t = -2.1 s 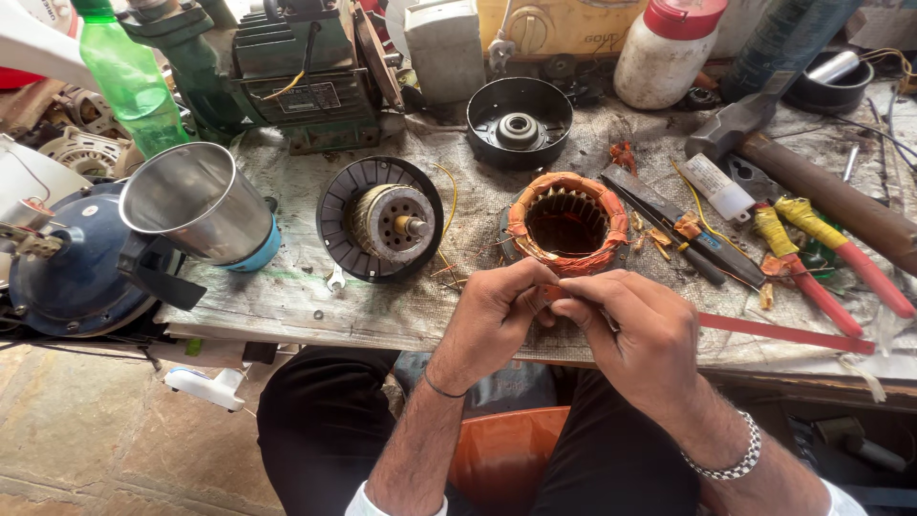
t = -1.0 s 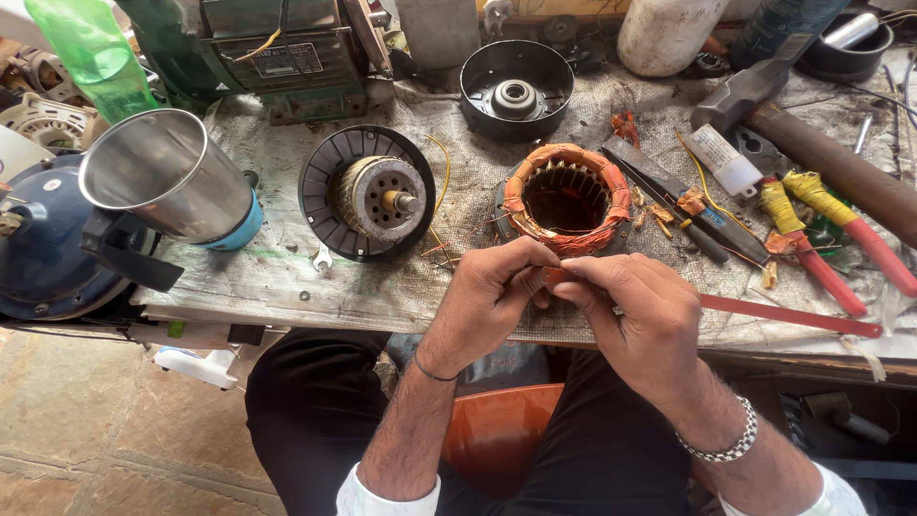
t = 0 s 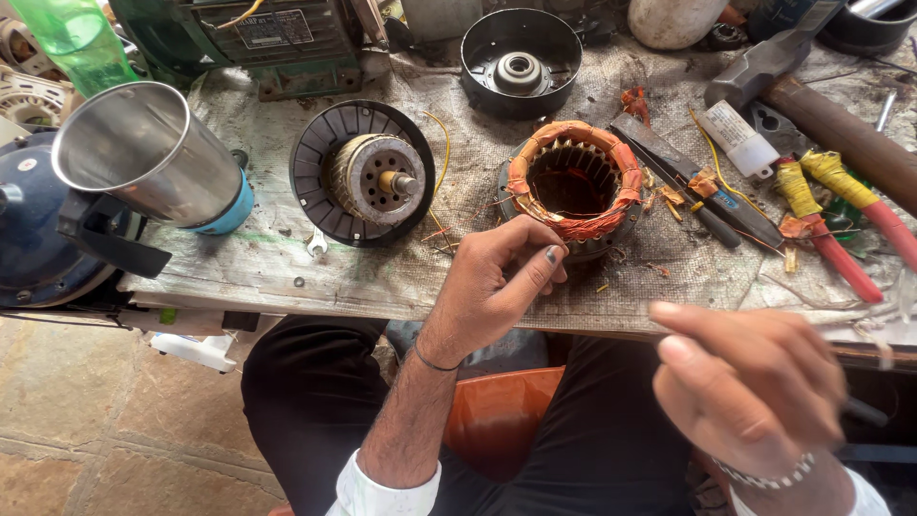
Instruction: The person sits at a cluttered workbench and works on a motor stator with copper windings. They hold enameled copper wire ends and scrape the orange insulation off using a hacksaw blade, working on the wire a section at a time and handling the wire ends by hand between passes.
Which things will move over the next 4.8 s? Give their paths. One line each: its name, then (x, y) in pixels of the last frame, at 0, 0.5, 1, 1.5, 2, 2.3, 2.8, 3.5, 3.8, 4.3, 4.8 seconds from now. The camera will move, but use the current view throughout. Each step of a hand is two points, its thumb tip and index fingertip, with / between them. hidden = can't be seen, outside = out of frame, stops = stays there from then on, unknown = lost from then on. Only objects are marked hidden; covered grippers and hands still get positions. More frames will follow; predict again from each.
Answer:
orange-red hacksaw blade: (760, 322) (753, 346) (731, 349) (764, 369) (751, 358) (744, 352) (751, 354) (735, 341) (745, 352) (825, 368) (738, 333)
left hand: (553, 253)/(562, 254) (558, 261)/(564, 254) (566, 271)/(576, 254) (563, 271)/(576, 263) (568, 269)/(581, 259) (570, 267)/(583, 257) (570, 266)/(583, 258) (570, 266)/(582, 255) (573, 266)/(583, 259) (570, 265)/(579, 255) (557, 260)/(567, 250)
right hand: (655, 322)/(671, 322) (584, 265)/(602, 228) (580, 272)/(593, 247) (600, 283)/(629, 249) (594, 278)/(616, 254) (589, 273)/(605, 249) (597, 271)/(617, 249) (585, 272)/(604, 248) (597, 274)/(617, 255) (631, 316)/(666, 319) (595, 275)/(595, 258)

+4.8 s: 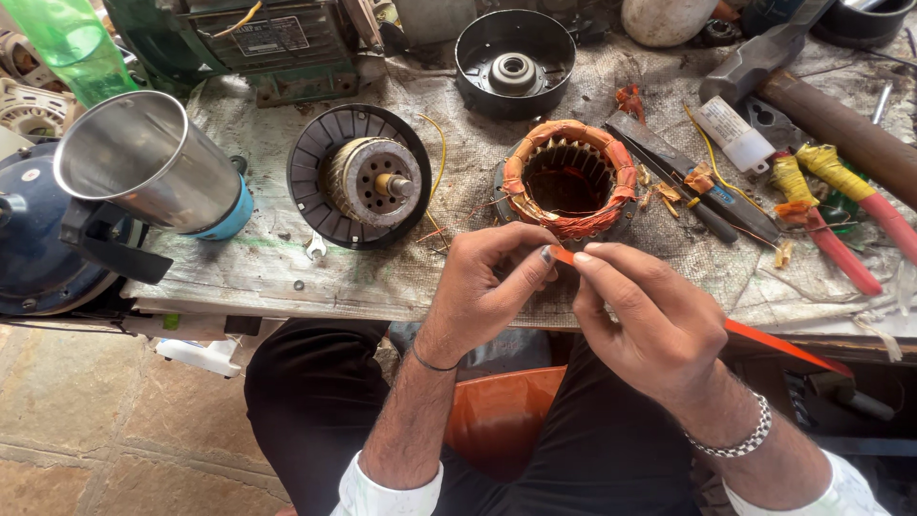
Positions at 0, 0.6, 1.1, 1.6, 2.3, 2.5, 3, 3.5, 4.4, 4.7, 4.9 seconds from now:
orange-red hacksaw blade: (731, 325) (748, 318) (768, 349) (620, 345) (757, 282) (760, 275) (653, 277) (502, 244) (502, 251) (503, 234) (495, 242)
left hand: (547, 255)/(558, 245) (552, 245)/(562, 245) (556, 254)/(564, 242) (560, 252)/(561, 225) (568, 259)/(578, 237) (567, 266)/(580, 238) (557, 261)/(564, 237) (552, 266)/(560, 238) (558, 266)/(570, 242) (555, 265)/(566, 239) (551, 263)/(564, 233)
right hand: (585, 270)/(583, 251) (603, 261)/(594, 241) (622, 266)/(625, 255) (629, 365)/(628, 359) (602, 296)/(599, 284) (597, 278)/(609, 246) (678, 280)/(678, 258) (605, 282)/(602, 272) (623, 264)/(601, 255) (615, 272)/(591, 261) (615, 268)/(596, 264)

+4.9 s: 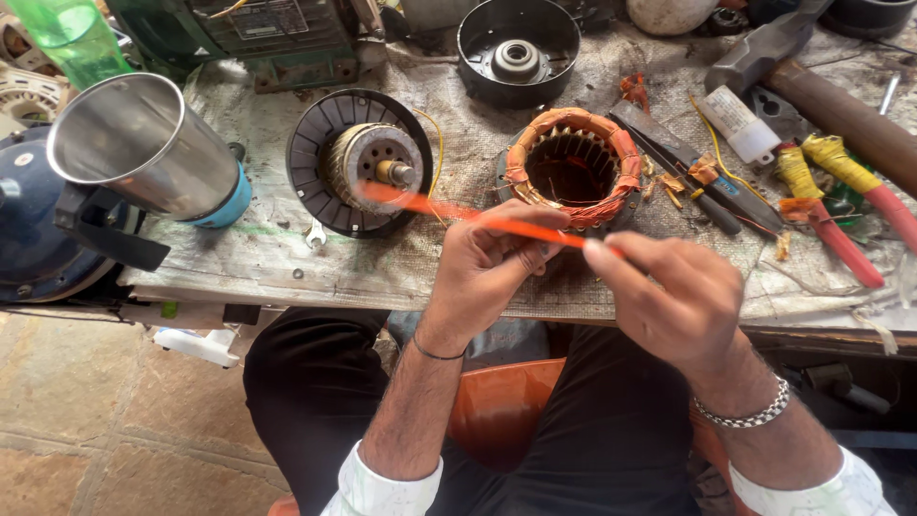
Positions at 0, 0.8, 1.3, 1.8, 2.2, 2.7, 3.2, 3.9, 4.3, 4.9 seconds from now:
orange-red hacksaw blade: (494, 222) (492, 214) (495, 208) (502, 208) (502, 191) (498, 196) (504, 194) (502, 203) (538, 185) (499, 203)
left hand: (552, 244)/(565, 214) (558, 245)/(562, 215) (571, 237)/(541, 178) (572, 232)/(540, 159) (565, 230)/(522, 147) (568, 230)/(526, 144) (581, 227)/(540, 140) (573, 231)/(537, 143) (570, 231)/(534, 142) (564, 234)/(531, 146)
right hand: (616, 250)/(598, 245) (614, 255)/(589, 245) (616, 253)/(597, 241) (628, 250)/(606, 235) (619, 242)/(602, 227) (626, 245)/(603, 224) (640, 245)/(612, 221) (630, 251)/(605, 227) (634, 239)/(619, 216) (624, 250)/(603, 231)

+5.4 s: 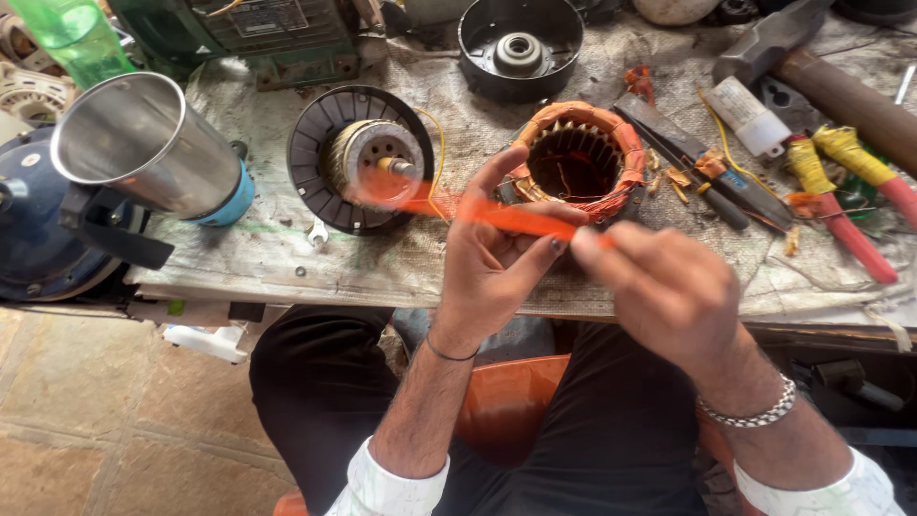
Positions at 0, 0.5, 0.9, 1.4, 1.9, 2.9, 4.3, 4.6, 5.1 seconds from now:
orange-red hacksaw blade: (490, 214) (474, 227) hidden hidden hidden (532, 164) hidden (523, 220) hidden
left hand: (558, 236)/(520, 149) (548, 243)/(512, 157) (552, 247)/(514, 162) (546, 248)/(509, 165) (544, 248)/(508, 164) (547, 245)/(507, 157) (563, 240)/(523, 151) (556, 246)/(516, 154) (556, 244)/(516, 154)

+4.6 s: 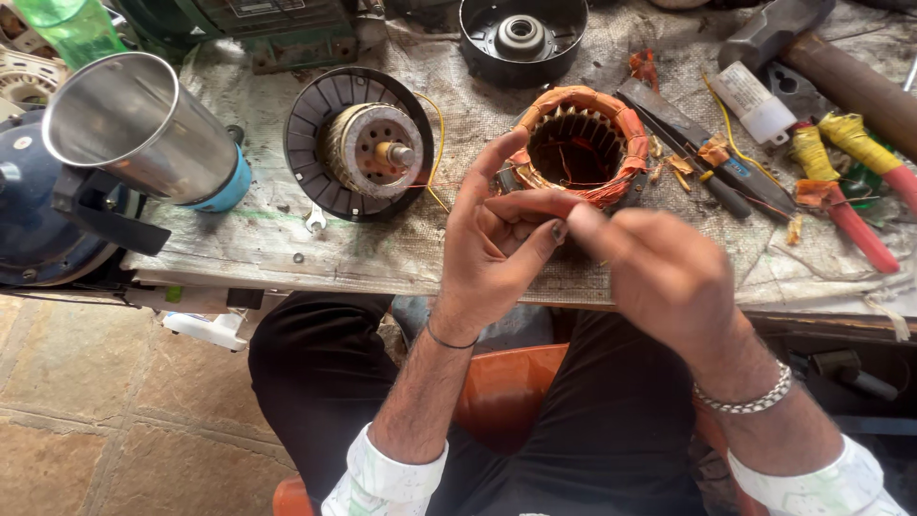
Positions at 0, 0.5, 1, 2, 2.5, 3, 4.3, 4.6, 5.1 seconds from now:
orange-red hacksaw blade: (523, 201) hidden hidden (541, 163) (513, 143) hidden (508, 202) (488, 202) (486, 203)
right hand: (611, 239)/(584, 220) (622, 234)/(584, 212) (619, 233)/(589, 210) (619, 226)/(592, 210) (629, 227)/(605, 206) (626, 231)/(598, 208) (622, 232)/(595, 214) (615, 234)/(583, 220) (617, 237)/(584, 219)

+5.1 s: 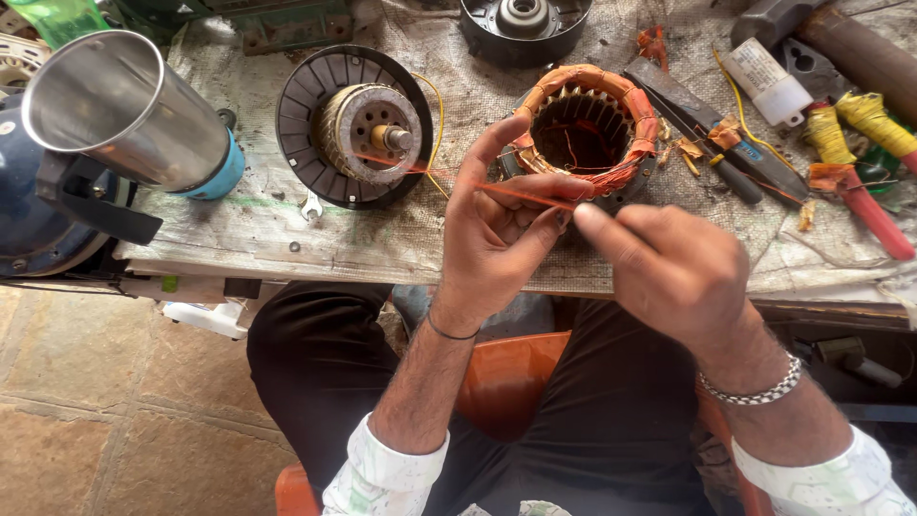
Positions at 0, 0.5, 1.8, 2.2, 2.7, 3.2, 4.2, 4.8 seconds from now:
orange-red hacksaw blade: (487, 186) hidden (502, 163) (509, 147) (517, 126) (484, 205) (490, 167) (499, 174)
left hand: (556, 212)/(519, 118) (557, 213)/(520, 118) (557, 210)/(517, 110) (560, 208)/(514, 115) (561, 207)/(516, 119) (565, 214)/(522, 140) (567, 212)/(530, 128) (570, 205)/(523, 130)
right hand: (626, 222)/(592, 202) (633, 220)/(596, 202) (637, 217)/(610, 197) (647, 209)/(625, 192) (658, 211)/(647, 194) (628, 234)/(601, 231) (632, 220)/(612, 208) (641, 221)/(618, 208)

